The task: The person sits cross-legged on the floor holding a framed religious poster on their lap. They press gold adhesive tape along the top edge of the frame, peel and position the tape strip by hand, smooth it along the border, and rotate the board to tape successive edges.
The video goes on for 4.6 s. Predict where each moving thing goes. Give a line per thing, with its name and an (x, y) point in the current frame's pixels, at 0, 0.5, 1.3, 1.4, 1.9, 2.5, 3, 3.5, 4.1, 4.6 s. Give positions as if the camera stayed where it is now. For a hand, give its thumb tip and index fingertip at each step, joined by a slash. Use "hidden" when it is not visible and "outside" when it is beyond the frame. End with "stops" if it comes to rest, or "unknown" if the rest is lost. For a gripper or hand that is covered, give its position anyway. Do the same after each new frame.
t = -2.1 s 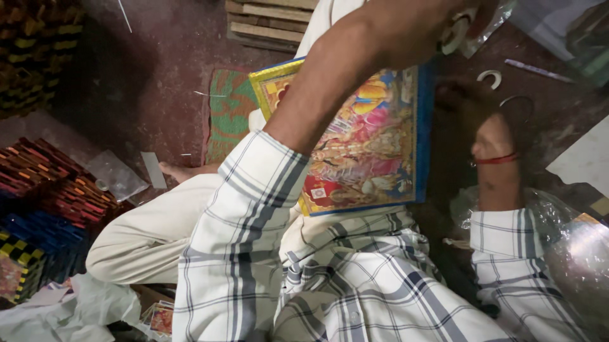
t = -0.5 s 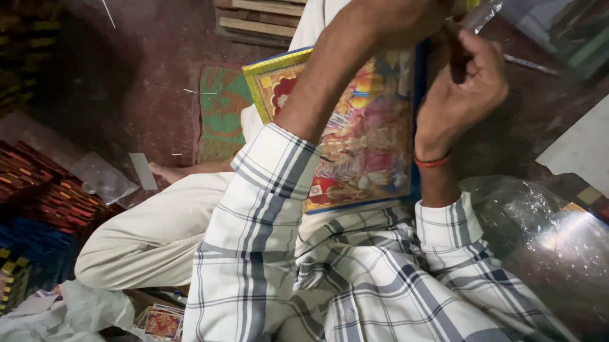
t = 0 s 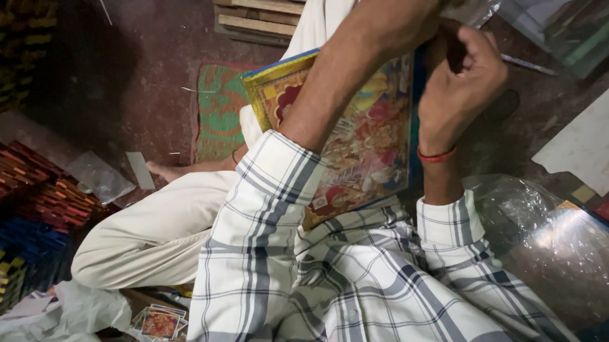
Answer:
framed religious poster: (341, 133) (343, 120) (320, 139) (319, 138) (318, 137) (353, 122) (381, 86) (364, 133) (375, 130) (375, 130)
gold tape roll: hidden hidden (197, 80) (193, 80) (188, 83) (189, 86) (210, 150) (253, 185) (274, 171) (308, 148)
right hand: (442, 37)/(445, 25) (456, 50)/(465, 47) (312, 100)/(334, 70) (282, 116)/(298, 80) (252, 127)/(254, 122) (439, 110)/(451, 107) (444, 45)/(462, 40) (386, 77)/(394, 80) (353, 139)/(353, 171) (317, 146)/(311, 128)

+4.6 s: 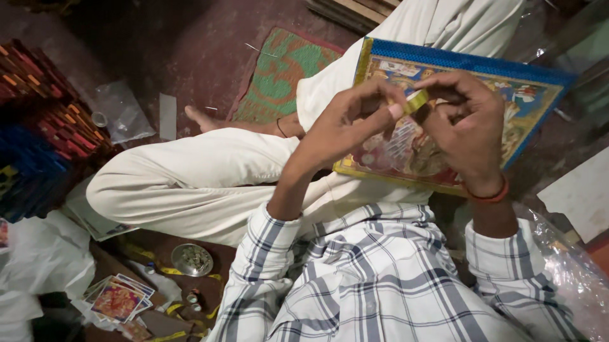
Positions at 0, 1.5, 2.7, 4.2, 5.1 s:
gold tape roll: (415, 102) outside (591, 85) hidden hidden
left hand: (397, 109)/(402, 108) (394, 86)/(391, 92) (370, 36)/(368, 42) (364, 36)/(358, 45) (360, 34)/(355, 48)
right hand: (417, 105)/(420, 86) outside/(608, 81) (580, 84)/(578, 82) (575, 90)/(557, 76) (569, 95)/(549, 81)

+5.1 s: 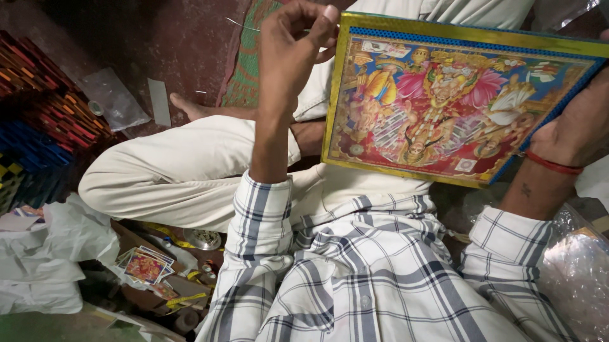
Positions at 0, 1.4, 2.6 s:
framed religious poster: (445, 103) (413, 115) (438, 108)
left hand: (331, 9)/(329, 25) (316, 70)/(292, 74) (494, 45)/(487, 11)
right hand: (608, 66)/(586, 46) (575, 21)/(560, 22) (558, 17)/(559, 18)

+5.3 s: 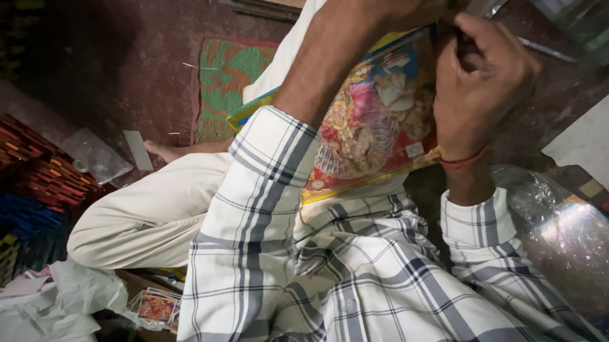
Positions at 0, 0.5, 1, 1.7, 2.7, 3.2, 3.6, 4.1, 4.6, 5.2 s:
framed religious poster: (354, 119) (348, 114) (335, 109) (330, 119) (332, 121) (329, 121) (341, 111) (392, 116) stops
gold tape roll: hidden hidden hidden (175, 88) (185, 90) (178, 93) (177, 104) (283, 175) (294, 145) (405, 98)
right hand: (461, 39)/(462, 17) (459, 60)/(475, 50) (429, 53)/(440, 44) (306, 102)/(329, 71) (252, 136)/(254, 132) (342, 128)/(352, 122) (467, 81)/(478, 77) outside (425, 92)/(422, 92) (404, 94)/(408, 77)

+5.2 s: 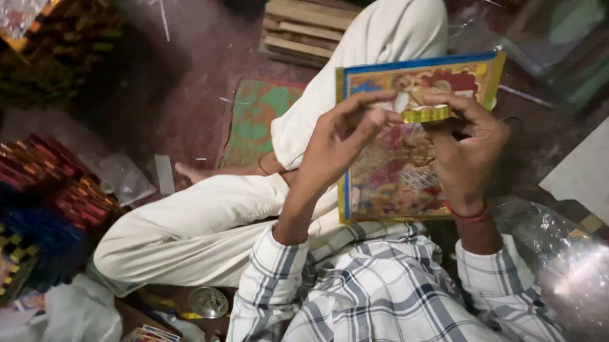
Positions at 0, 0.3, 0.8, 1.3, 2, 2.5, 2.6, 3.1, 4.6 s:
framed religious poster: (411, 143) (411, 143) (411, 143) (411, 143) (411, 132) (410, 133) (409, 135) (417, 134) (396, 136)
gold tape roll: (426, 114) (440, 108) (481, 86) (531, 61) (507, 54) (505, 54) (504, 54) (510, 54) (480, 37)
left hand: (387, 122)/(395, 96) (411, 117)/(412, 103) (411, 117)/(409, 120) (366, 98)/(360, 103) (347, 71)/(340, 79) (343, 69)/(336, 75) (343, 70)/(337, 75) (344, 65)/(335, 76) (302, 101)/(304, 93)
right hand: (424, 113)/(427, 99) (439, 103)/(447, 91) (488, 84)/(509, 71) (536, 57)/(549, 49) (512, 52)/(521, 46) (511, 52)/(519, 48) (511, 53)/(517, 49) (515, 54)/(518, 49) (483, 39)/(488, 30)

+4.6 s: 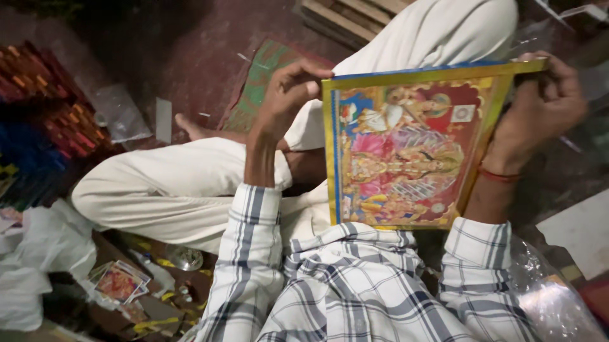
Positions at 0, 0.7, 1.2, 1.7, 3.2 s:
framed religious poster: (407, 147) (406, 149) (394, 145) (383, 142) (383, 141)
gold tape roll: (528, 65) (526, 68) (522, 75) (514, 79) (533, 77)
left hand: (319, 88)/(324, 79) (400, 68)/(353, 64) (476, 75)/(434, 58) unknown
right hand: (531, 67)/(539, 59) (528, 68)/(537, 57) (523, 72)/(534, 66) (517, 80)/(529, 74) (492, 122)/(500, 97)

